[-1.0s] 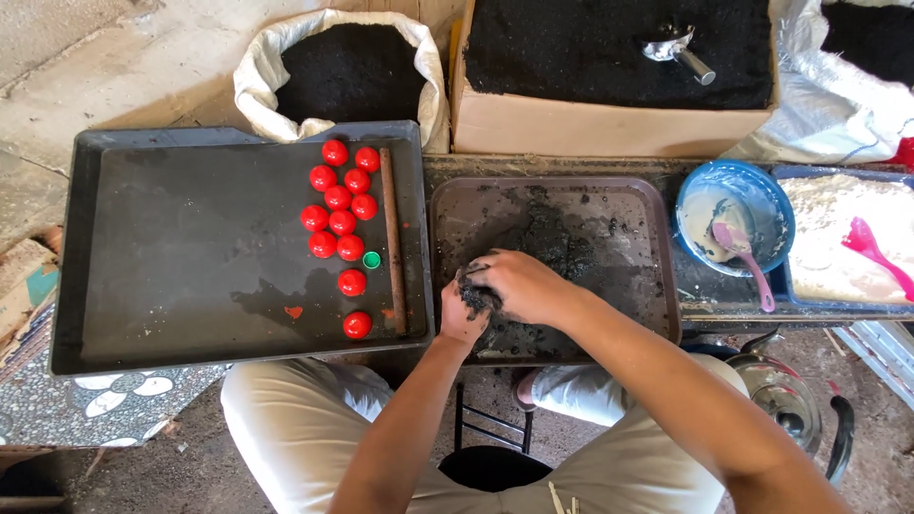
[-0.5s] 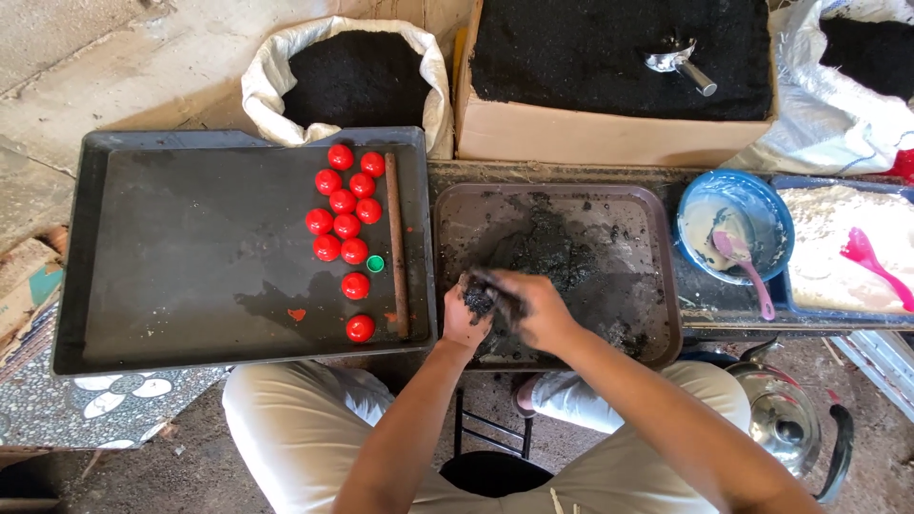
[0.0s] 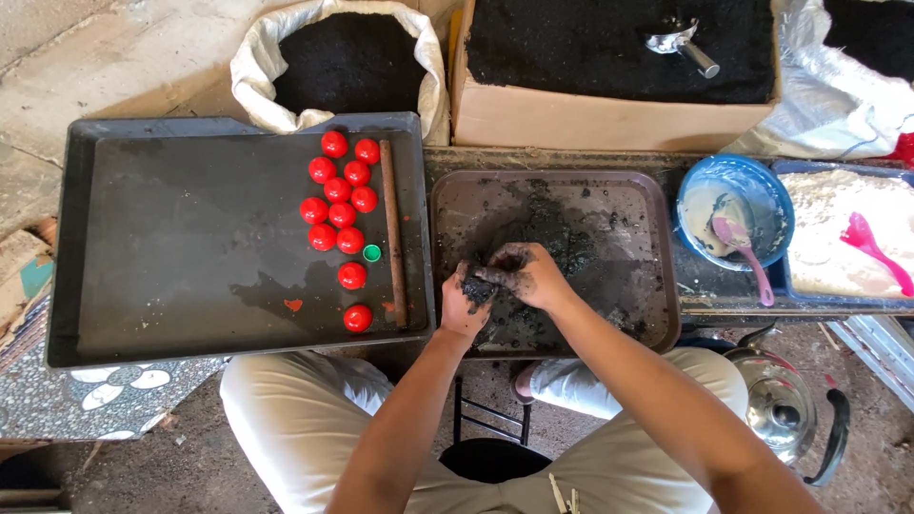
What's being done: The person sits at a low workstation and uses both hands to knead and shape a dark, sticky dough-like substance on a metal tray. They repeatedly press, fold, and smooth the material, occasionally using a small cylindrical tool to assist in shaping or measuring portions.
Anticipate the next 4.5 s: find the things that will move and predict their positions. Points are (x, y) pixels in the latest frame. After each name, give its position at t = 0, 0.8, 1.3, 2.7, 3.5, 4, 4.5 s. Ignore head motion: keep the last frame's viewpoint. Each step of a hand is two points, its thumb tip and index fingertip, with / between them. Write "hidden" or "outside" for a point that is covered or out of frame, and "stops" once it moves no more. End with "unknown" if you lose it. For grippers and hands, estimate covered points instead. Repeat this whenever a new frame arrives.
left hand: (493, 283)/(485, 272) (492, 281)/(481, 277) (477, 276)/(484, 276) (472, 275)/(479, 278) (480, 276)/(483, 283) stops
right hand: (482, 270)/(486, 271) (486, 270)/(497, 274) (485, 277)/(501, 275) (488, 265)/(497, 276) (474, 303)/(464, 269) (475, 292)/(480, 297) (475, 282)/(475, 275)

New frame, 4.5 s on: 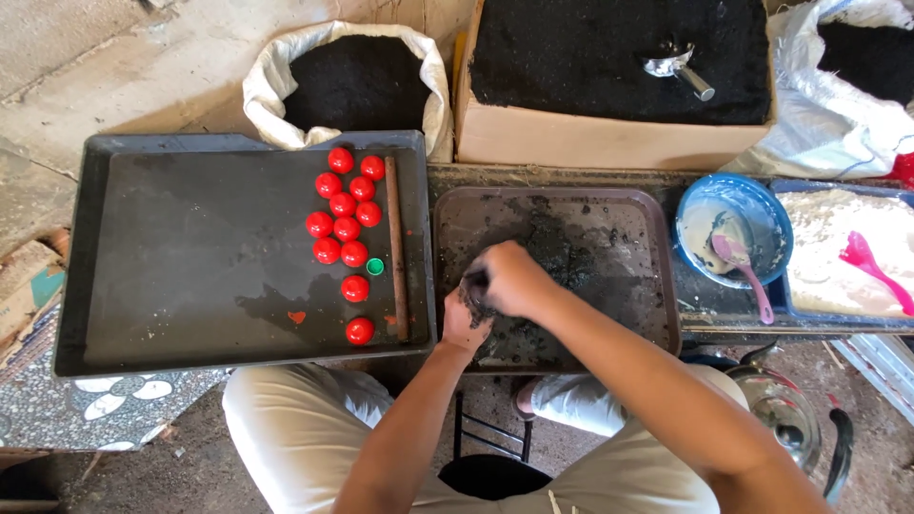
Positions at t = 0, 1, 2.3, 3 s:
right hand: (478, 299)/(477, 292) (493, 285)/(487, 279) (477, 301)/(480, 290) (475, 283)/(476, 268)

